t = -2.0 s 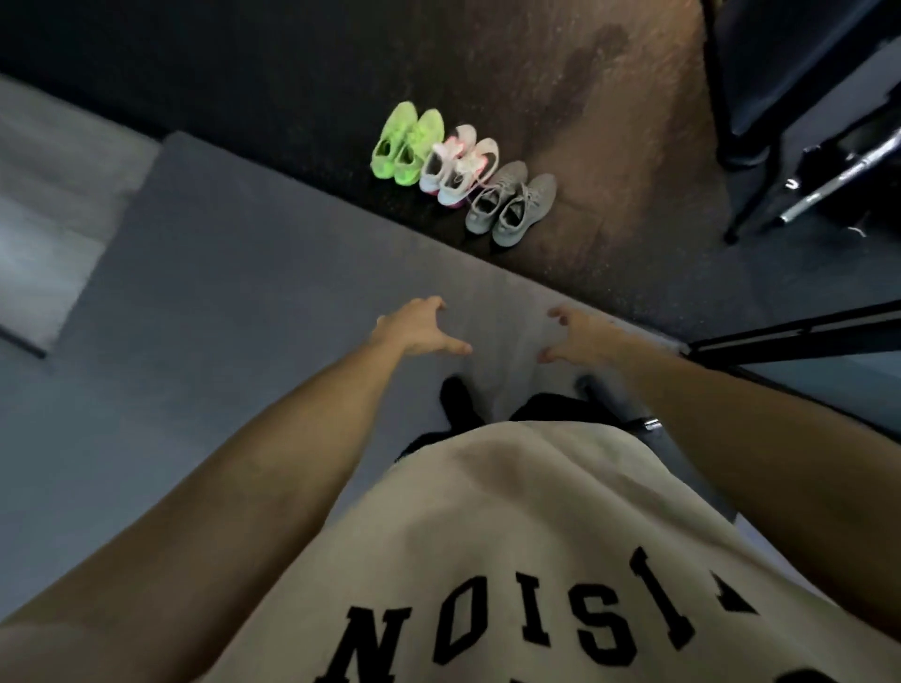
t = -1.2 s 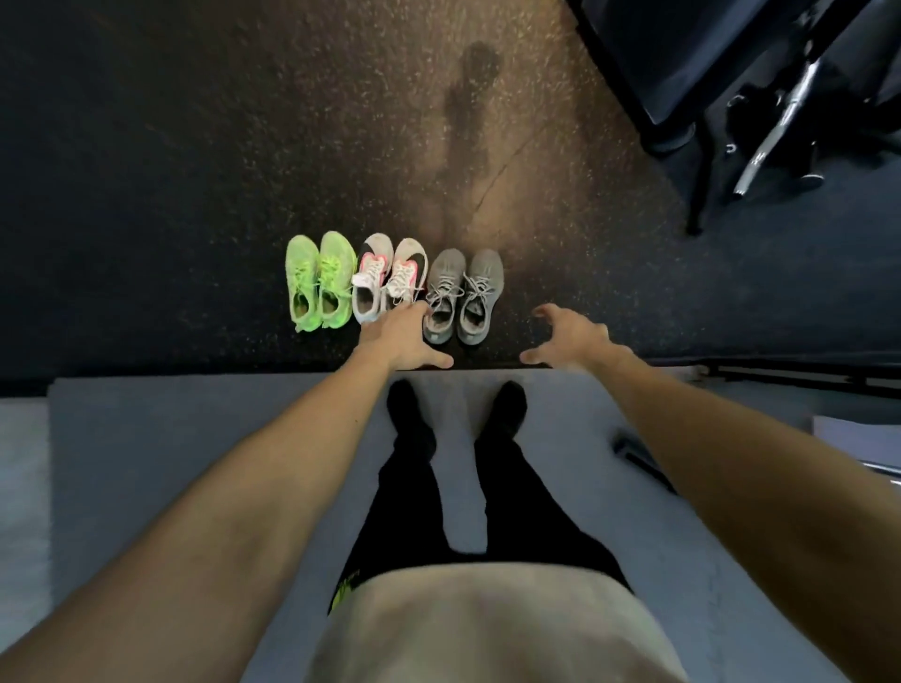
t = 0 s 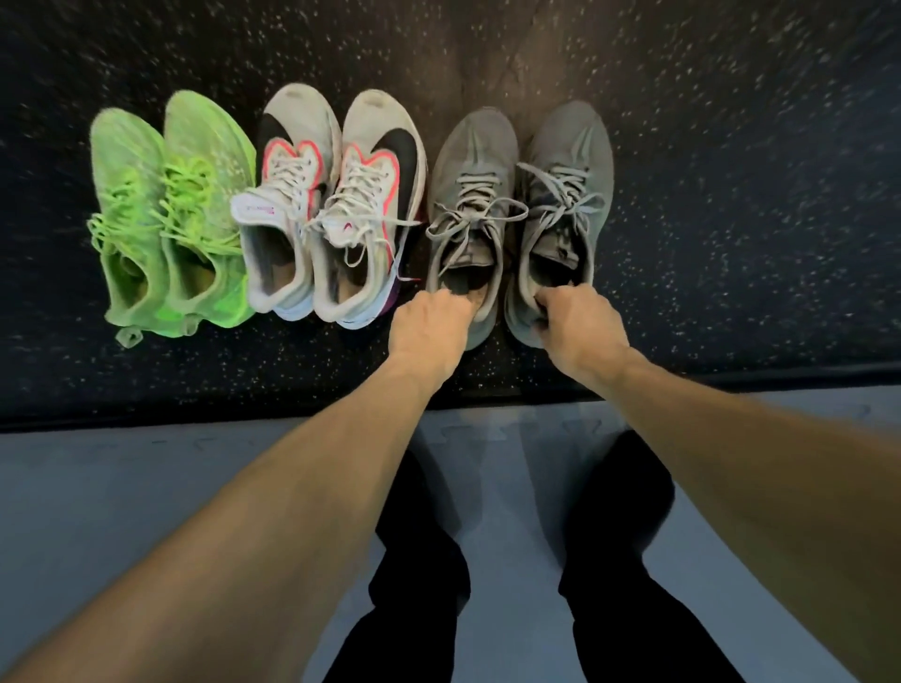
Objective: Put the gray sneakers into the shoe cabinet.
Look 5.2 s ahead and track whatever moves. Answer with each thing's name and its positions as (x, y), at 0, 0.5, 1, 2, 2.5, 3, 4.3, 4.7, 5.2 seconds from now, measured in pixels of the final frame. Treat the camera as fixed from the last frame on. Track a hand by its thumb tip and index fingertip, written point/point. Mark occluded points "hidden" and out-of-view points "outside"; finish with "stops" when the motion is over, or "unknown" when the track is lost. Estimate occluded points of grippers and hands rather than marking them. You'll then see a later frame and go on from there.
gray sneaker (left shoe): (470, 223) outside hidden hidden hidden hidden hidden hidden hidden

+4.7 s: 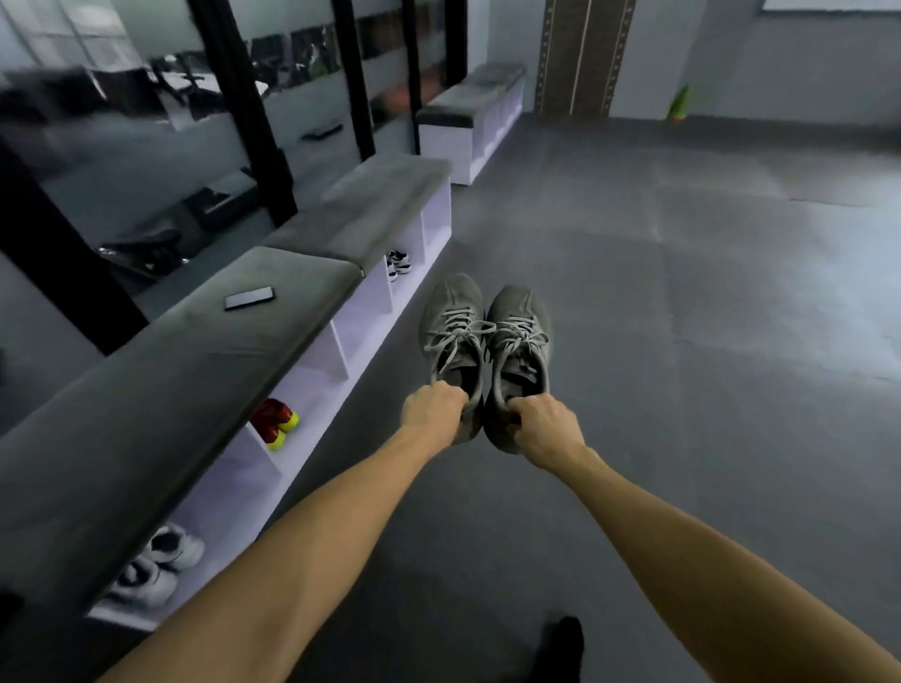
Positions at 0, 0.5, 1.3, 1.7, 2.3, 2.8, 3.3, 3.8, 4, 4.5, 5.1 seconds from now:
gray sneaker (left shoe): (456, 353) (359, 330) (225, 418) (249, 466) (255, 509) (224, 500) (210, 507) (201, 498) stops
gray sneaker (right shoe): (518, 363) (412, 304) (277, 372) (285, 427) (283, 476) (247, 472) (234, 478) (224, 471) stops
left hand: (445, 410)/(455, 411) (393, 375)/(392, 372) (278, 448)/(279, 444) (292, 487)/(294, 484) (290, 518)/(283, 518) (251, 511)/(247, 511) (229, 516)/(223, 514) (234, 511)/(206, 502) (252, 515)/(223, 506) (287, 510)/(252, 507) (212, 546)/(133, 562)
right hand: (521, 424)/(513, 420) (446, 342)/(440, 345) (321, 396)/(316, 399) (322, 444)/(320, 445) (307, 488)/(307, 486) (268, 482)/(262, 481) (250, 485)/(244, 485) (244, 488)/(228, 477) (257, 497)/(237, 480) (300, 492)/(273, 474) (263, 477)/(219, 455)

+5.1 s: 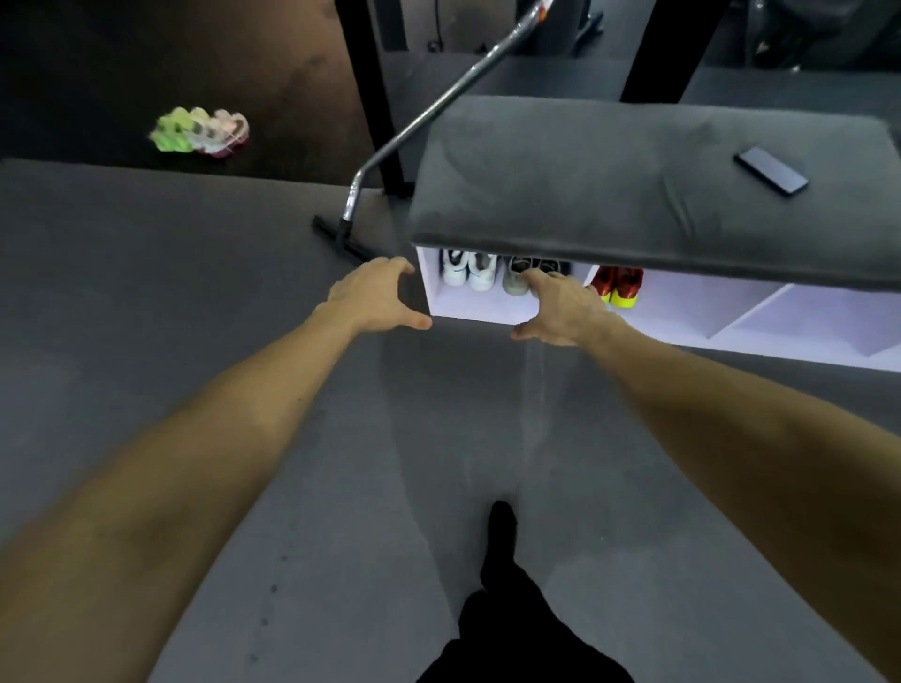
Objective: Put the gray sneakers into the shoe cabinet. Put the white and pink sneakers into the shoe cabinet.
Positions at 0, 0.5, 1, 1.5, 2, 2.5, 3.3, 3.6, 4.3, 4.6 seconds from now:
left hand: (427, 325)/(406, 268) (328, 401)/(295, 361) (194, 338)/(170, 317) (114, 205)/(99, 193) (72, 102)/(61, 96) (36, 25)/(34, 18) outside (111, 21)/(123, 22) (194, 138)/(197, 138) (196, 142)/(199, 145)
right hand: (508, 334)/(519, 277) (392, 366)/(387, 315) (260, 301)/(252, 273) (167, 187)/(177, 166) (113, 88)/(128, 77) (81, 27)/(101, 19) outside (130, 20)/(157, 24) (197, 137)/(208, 137) (209, 143)/(213, 143)

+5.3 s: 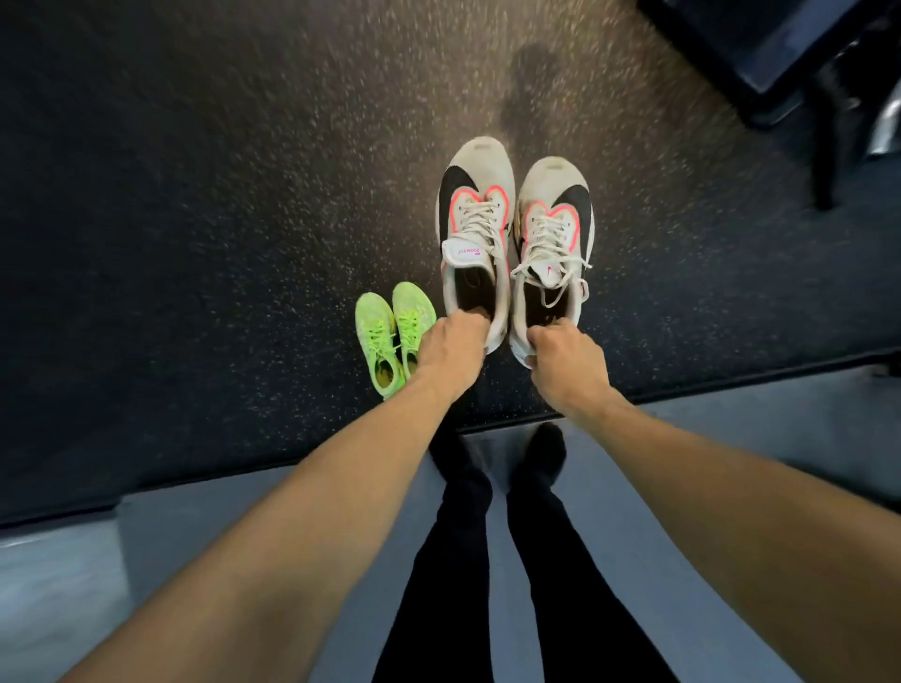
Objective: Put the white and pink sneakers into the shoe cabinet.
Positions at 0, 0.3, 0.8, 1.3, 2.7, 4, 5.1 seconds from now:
white and pink sneaker (left shoe): (476, 242) (531, 197) outside outside hidden hidden hidden
white and pink sneaker (right shoe): (552, 259) (669, 237) outside hidden hidden hidden hidden
left hand: (476, 340)/(477, 333) (516, 371)/(518, 358) (765, 513)/(763, 471) outside unknown
right hand: (537, 354)/(531, 346) (635, 413)/(624, 400) outside outside unknown

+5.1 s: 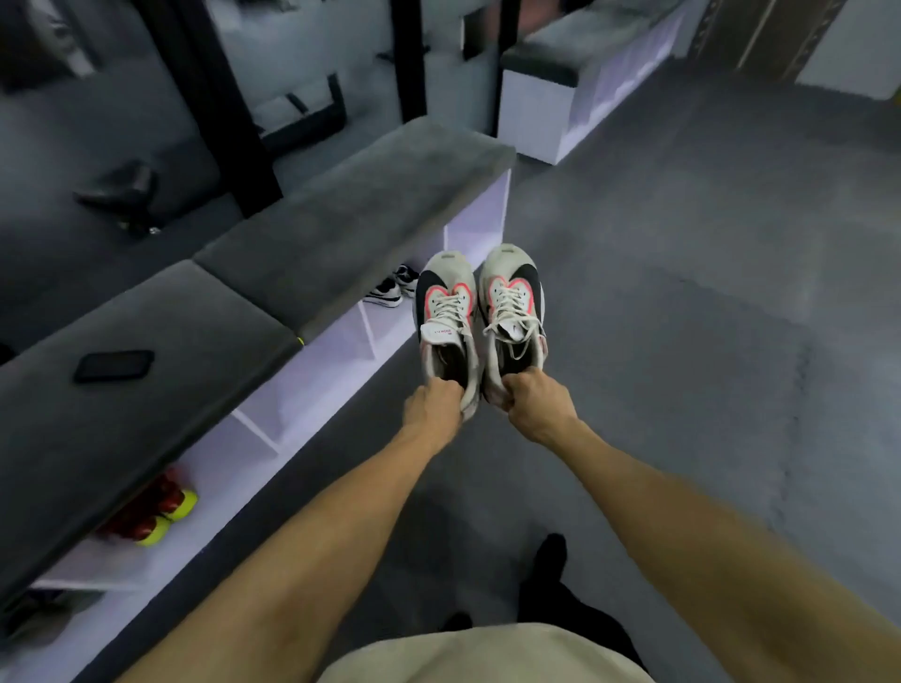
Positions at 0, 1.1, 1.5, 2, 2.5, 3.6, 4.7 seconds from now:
white and pink sneaker (left shoe): (448, 331) (366, 355) (341, 388) (310, 397) (278, 393) (318, 396) (318, 396)
white and pink sneaker (right shoe): (512, 324) (393, 333) (360, 372) (326, 385) (294, 380) (324, 381) (324, 381)
left hand: (452, 408)/(451, 402) (385, 424)/(380, 423) (363, 436)/(360, 436) (330, 429)/(323, 430) (296, 416)/(287, 413) (383, 468)/(351, 457) (529, 579)/(466, 609)
right hand: (508, 395)/(510, 397) (415, 384)/(418, 385) (383, 406)/(384, 407) (344, 410)/(340, 408) (308, 399)/(304, 397) (395, 451)/(366, 430) (534, 514)/(488, 497)

